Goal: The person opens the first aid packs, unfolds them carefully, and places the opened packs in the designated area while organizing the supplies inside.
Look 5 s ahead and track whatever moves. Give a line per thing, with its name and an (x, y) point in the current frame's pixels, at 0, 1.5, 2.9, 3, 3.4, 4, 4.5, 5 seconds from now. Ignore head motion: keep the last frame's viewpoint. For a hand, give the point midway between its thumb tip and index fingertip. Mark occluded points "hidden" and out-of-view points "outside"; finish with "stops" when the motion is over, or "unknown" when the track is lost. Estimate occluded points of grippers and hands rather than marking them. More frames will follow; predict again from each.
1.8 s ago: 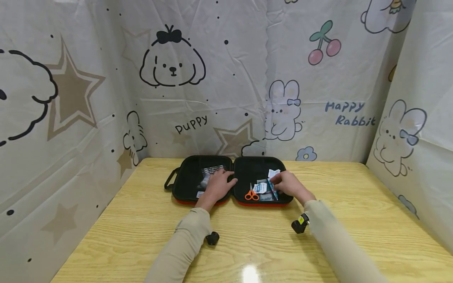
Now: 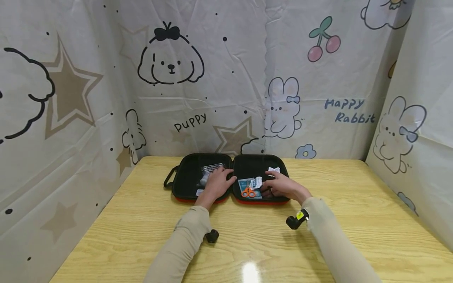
small white and blue wipe sachet: (257, 182) (267, 180) (275, 190) (275, 190) (264, 192) stops
right hand: (263, 176) (265, 178) (276, 189) (275, 190) (268, 189) (270, 191) (269, 186) (268, 184)

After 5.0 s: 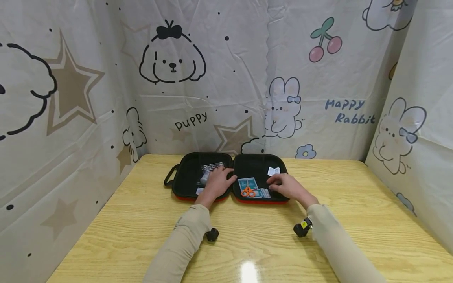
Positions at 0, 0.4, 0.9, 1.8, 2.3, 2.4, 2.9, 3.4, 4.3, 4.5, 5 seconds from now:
small white sachet with blue print: (274, 171) (273, 172) (272, 171) (274, 171) (277, 168) (277, 169) (273, 180) (264, 184) stops
right hand: (268, 183) (273, 173) (272, 170) (272, 172) (277, 166) (277, 166) (271, 175) (269, 181) (268, 176) stops

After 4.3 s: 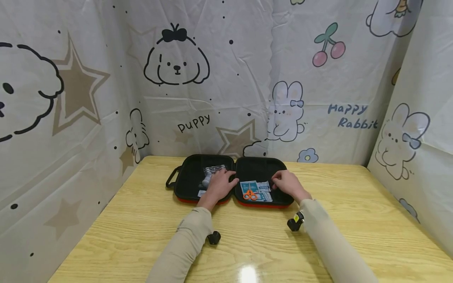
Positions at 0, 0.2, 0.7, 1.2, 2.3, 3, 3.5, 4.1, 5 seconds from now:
orange-handled scissors: (250, 193) (250, 193) (250, 193) (250, 193) (249, 193) (255, 184) (265, 173) (274, 169) (269, 174)
right hand: (270, 179) (268, 178) (268, 178) (259, 182) (252, 195) (259, 185) (269, 175) (277, 172) (272, 176)

